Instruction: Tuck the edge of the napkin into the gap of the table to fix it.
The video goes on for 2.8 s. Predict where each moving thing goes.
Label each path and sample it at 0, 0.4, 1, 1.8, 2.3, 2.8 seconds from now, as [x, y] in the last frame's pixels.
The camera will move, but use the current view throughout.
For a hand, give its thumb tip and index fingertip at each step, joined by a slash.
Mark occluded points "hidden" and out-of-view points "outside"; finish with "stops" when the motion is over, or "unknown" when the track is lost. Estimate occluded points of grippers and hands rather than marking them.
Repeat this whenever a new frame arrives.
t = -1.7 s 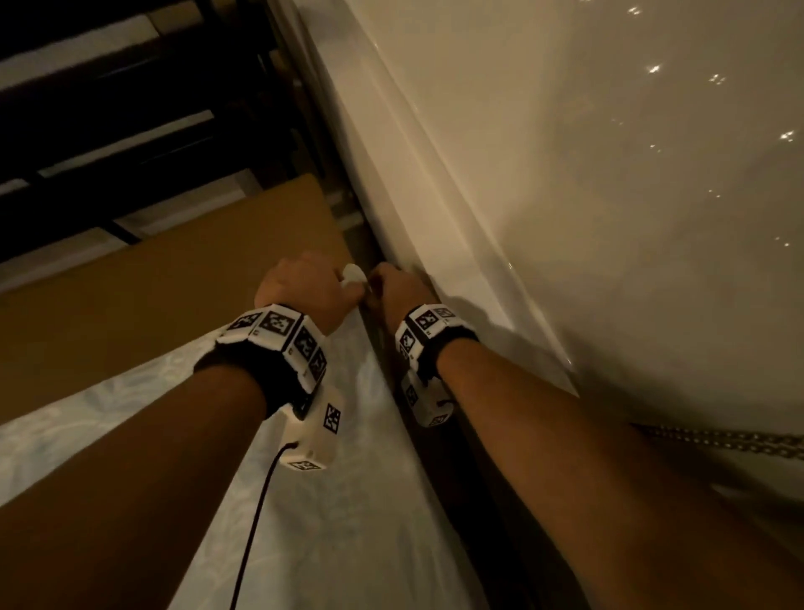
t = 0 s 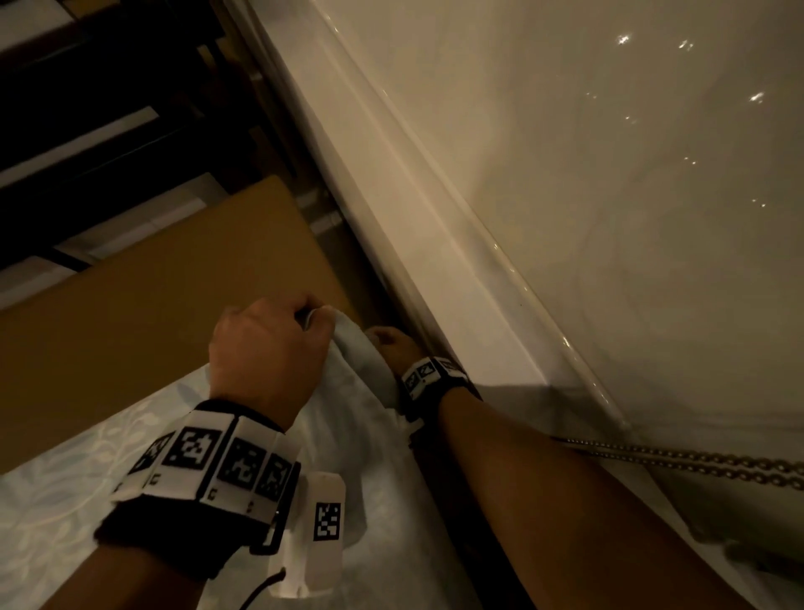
light blue leaf-patterned tablecloth: [358, 503] [364, 491] outside outside outside outside
left hand: [327, 300]/[329, 310] [328, 299]/[329, 312] [338, 333]/[318, 306] outside outside unknown
right hand: [359, 341]/[362, 350] [385, 384]/[397, 348] [445, 461]/[451, 450] outside outside outside

